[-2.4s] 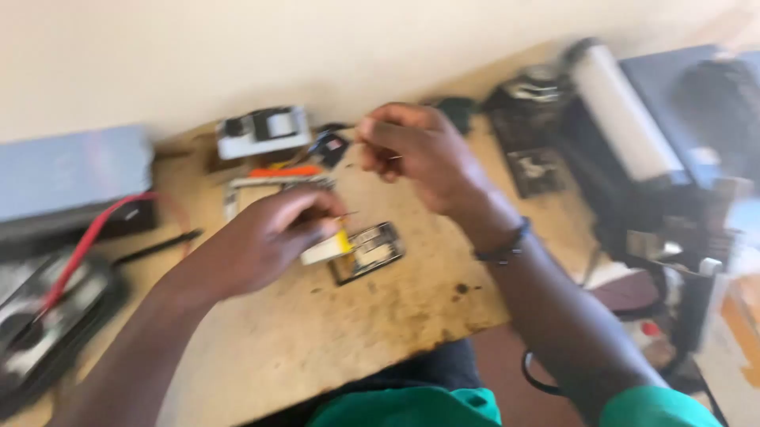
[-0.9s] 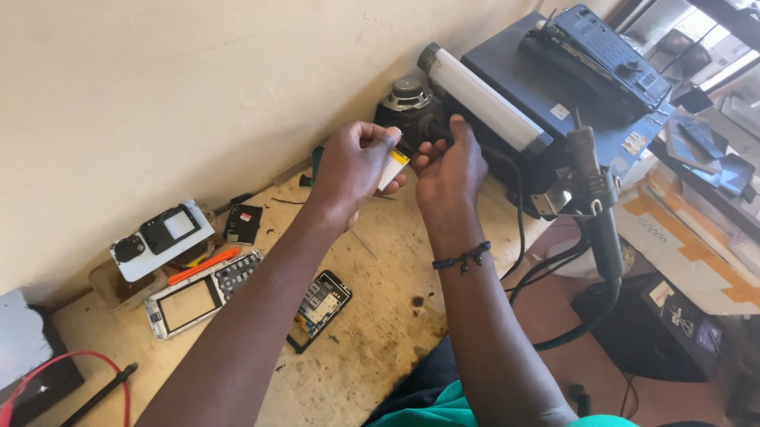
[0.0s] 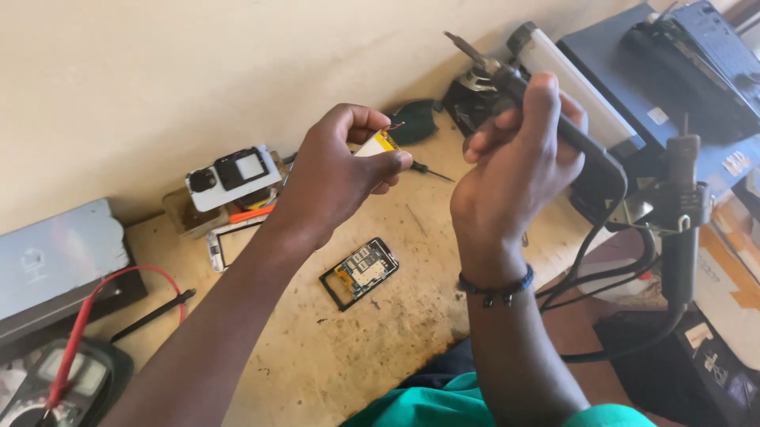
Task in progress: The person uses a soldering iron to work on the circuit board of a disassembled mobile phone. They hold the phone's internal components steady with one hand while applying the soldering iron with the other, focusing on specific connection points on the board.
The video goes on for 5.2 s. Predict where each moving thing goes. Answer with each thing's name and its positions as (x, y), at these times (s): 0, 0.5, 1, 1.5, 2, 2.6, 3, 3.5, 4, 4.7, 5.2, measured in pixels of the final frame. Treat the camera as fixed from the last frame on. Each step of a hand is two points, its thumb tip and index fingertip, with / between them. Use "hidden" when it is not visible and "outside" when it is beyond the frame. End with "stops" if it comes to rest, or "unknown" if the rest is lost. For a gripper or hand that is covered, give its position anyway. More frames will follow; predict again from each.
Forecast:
white battery with yellow tape: (376, 147) (296, 184) (308, 287) (319, 295) (297, 307) (291, 309) (282, 316) (289, 320) (291, 322) (299, 317) (295, 311)
black soldering iron: (522, 93) (496, 37) (375, 153) (377, 152) (362, 181) (363, 199) (382, 180) (384, 178) (383, 183) (386, 189) (385, 190)
black phone body with exposed circuit board: (359, 273) (359, 273) (359, 273) (359, 273) (346, 298) (343, 307) stops
left hand: (407, 153)/(389, 130) (333, 193)/(316, 163) (351, 317)/(321, 269) (351, 320)/(330, 275) (322, 334)/(308, 290) (300, 296)/(314, 294) (302, 279)/(301, 294) (315, 297)/(317, 300) (311, 296)/(311, 300) (313, 287)/(315, 293) (305, 281)/(309, 290)
right hand: (543, 81)/(526, 111) (526, 32)/(526, 57) (377, 157)/(358, 146) (379, 102)/(374, 140) (349, 151)/(359, 173) (343, 174)/(356, 196) (373, 206)/(378, 176) (361, 192)/(371, 176) (362, 196)/(377, 187) (360, 206)/(378, 191) (362, 204)/(378, 193)

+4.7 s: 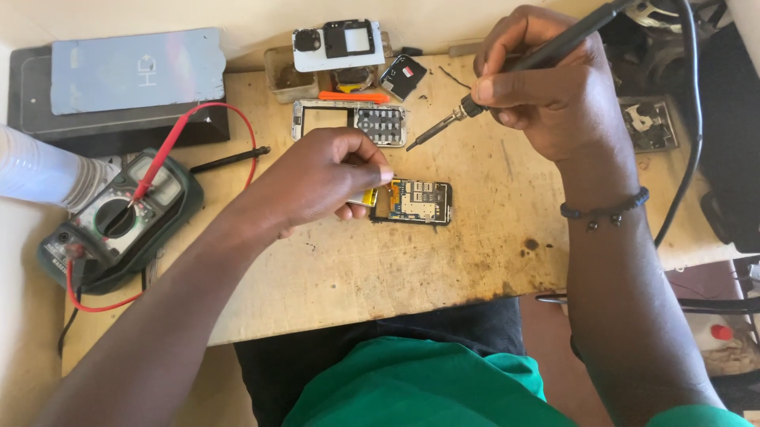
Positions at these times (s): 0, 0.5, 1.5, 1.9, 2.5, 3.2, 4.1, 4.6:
white battery with yellow tape: (365, 197) (362, 190) (372, 209) (382, 211) (380, 215) stops
black soldering iron: (511, 77) (507, 81) (503, 93) (507, 92) (491, 51) (459, 87) (450, 97) (452, 96)
left hand: (388, 171)/(387, 180) (382, 162)/(382, 176) (386, 181)/(388, 199) (389, 184)/(395, 192) (386, 191)/(384, 210) (376, 191)/(378, 213) stops
right hand: (472, 91)/(499, 79) (474, 91)/(498, 83) (466, 110)/(487, 96) (472, 114)/(495, 98) (494, 29)/(510, 33) (434, 105)/(470, 53) (407, 117)/(444, 81) (413, 120)/(447, 78)

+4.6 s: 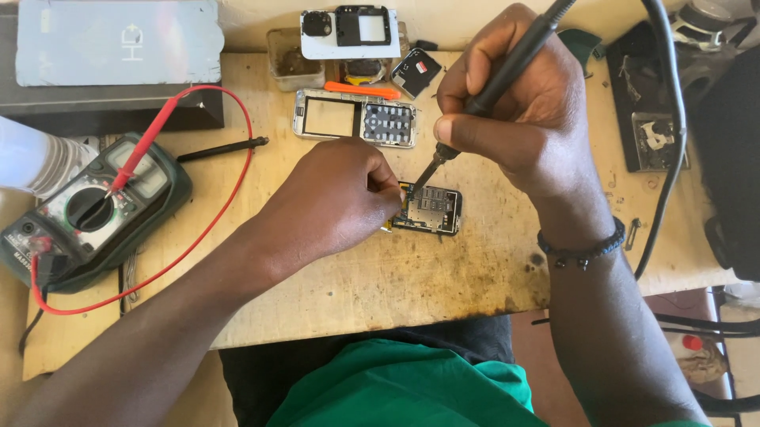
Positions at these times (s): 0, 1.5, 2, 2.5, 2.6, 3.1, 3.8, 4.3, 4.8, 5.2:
black soldering iron: (481, 104) (479, 112) (477, 111) (476, 111) (476, 111) (476, 112) (477, 112) (479, 112) (495, 99) (496, 98)
right hand: (433, 126)/(479, 84) (428, 132)/(478, 97) (425, 130)/(472, 98) (424, 131)/(472, 97) (424, 131)/(472, 97) (423, 132)/(474, 98) (422, 132)/(474, 101) (426, 132)/(475, 98) (442, 123)/(497, 79) (446, 116)/(500, 76)

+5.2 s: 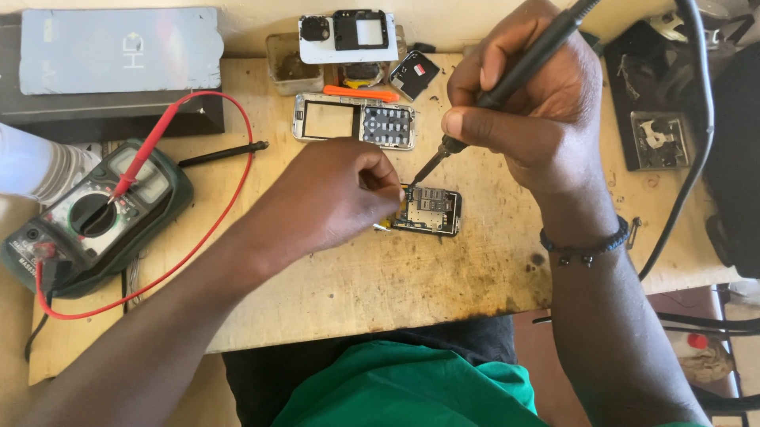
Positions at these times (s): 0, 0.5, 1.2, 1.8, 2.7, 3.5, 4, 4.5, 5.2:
white battery with yellow tape: (382, 223) (375, 200) (380, 186) (376, 187) (375, 174) (375, 164) stops
black soldering iron: (493, 100) (497, 90) (497, 87) (501, 87) (507, 83) (492, 82) (486, 87) (490, 86) (480, 93)
left hand: (391, 200)/(393, 211) (400, 247)/(400, 200) (426, 208)/(398, 207) (405, 176)/(377, 212) (405, 187)/(388, 172) (398, 173)/(391, 165) stops
right hand: (443, 118)/(497, 78) (452, 107)/(504, 65) (452, 104)/(504, 64) (460, 104)/(509, 65) (465, 97)/(517, 57) (446, 95)/(493, 65) (441, 100)/(489, 71) (446, 100)/(491, 68) (436, 106)/(478, 77)

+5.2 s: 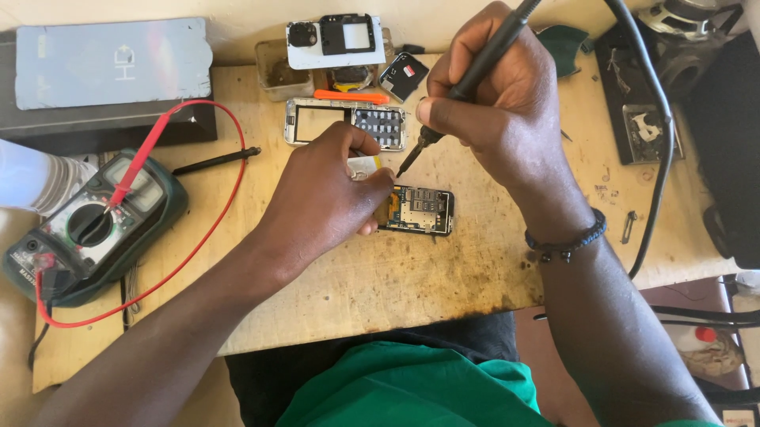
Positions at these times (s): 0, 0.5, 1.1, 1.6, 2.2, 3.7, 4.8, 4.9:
black soldering iron: (462, 93) (457, 99) (499, 75) (466, 92) (478, 85) (494, 77) (485, 84) (484, 86)
left hand: (385, 175)/(378, 162) (381, 176)/(377, 163) (383, 171)/(380, 161) (386, 174)/(381, 166) (391, 170)/(394, 183) (395, 181)/(358, 196) (389, 182)/(390, 198) (388, 182)/(389, 200)
right hand: (420, 107)/(459, 77) (415, 114)/(454, 83) (463, 89)/(509, 54) (421, 104)/(463, 75) (432, 97)/(479, 66) (451, 88)/(504, 54) (437, 97)/(488, 64) (436, 97)/(485, 69)

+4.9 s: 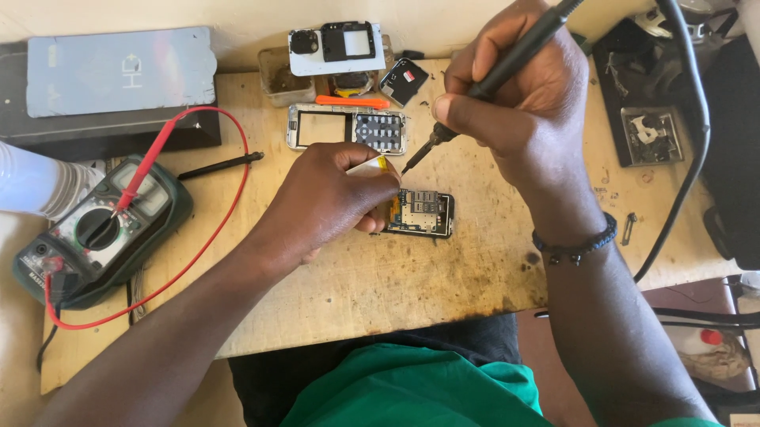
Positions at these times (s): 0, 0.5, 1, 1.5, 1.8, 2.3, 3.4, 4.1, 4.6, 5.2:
white battery with yellow tape: (369, 168) (367, 170) (362, 172) (362, 172) (362, 172) (364, 176) (363, 176) (363, 176) (363, 176) (373, 202)
black soldering iron: (482, 91) (480, 89) (464, 98) (456, 104) (453, 109) (449, 116) (450, 119) (459, 117) (454, 120) (525, 55)
left hand: (390, 185)/(391, 203) (387, 183)/(387, 182) (388, 173)/(371, 170) (384, 173)/(370, 172) (385, 174)/(370, 175) (377, 174)/(374, 183) (378, 176)/(374, 181) (380, 175)/(374, 182) (381, 175)/(375, 182) (389, 177)/(382, 181)
right hand: (435, 102)/(483, 75) (435, 98)/(481, 76) (422, 106)/(464, 80) (417, 113)/(459, 91) (412, 115)/(457, 94) (406, 124)/(448, 103) (405, 126)/(446, 109) (409, 124)/(456, 106) (410, 130)/(449, 112) (466, 69)/(491, 56)

